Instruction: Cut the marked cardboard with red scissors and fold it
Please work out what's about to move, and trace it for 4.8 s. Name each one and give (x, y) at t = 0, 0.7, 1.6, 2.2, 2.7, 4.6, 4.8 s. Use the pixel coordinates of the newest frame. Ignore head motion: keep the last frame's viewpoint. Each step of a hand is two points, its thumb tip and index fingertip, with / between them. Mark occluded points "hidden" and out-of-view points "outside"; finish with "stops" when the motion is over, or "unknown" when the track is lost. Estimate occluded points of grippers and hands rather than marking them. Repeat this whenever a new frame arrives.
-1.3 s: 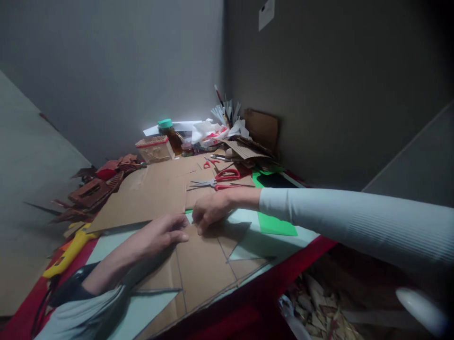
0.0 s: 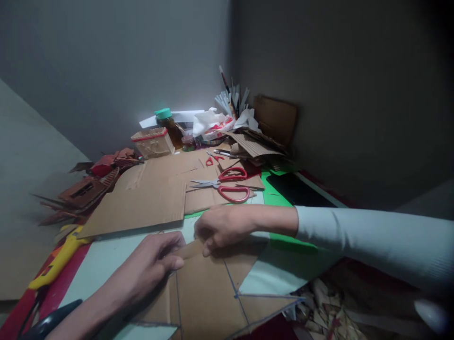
marked cardboard cutout: (204, 291) (210, 299) (202, 306) (203, 295) (205, 289) hidden (200, 277)
left hand: (187, 257)/(179, 261) (192, 254)/(184, 267) (180, 259)/(177, 271) (171, 255)/(180, 263) (179, 253)/(188, 263) (62, 270)/(55, 248) (155, 240)/(160, 215)
right hand: (207, 255)/(204, 245) (217, 257)/(210, 254) (220, 258)/(218, 259) (211, 252)/(211, 252) (207, 258)/(208, 251) unknown

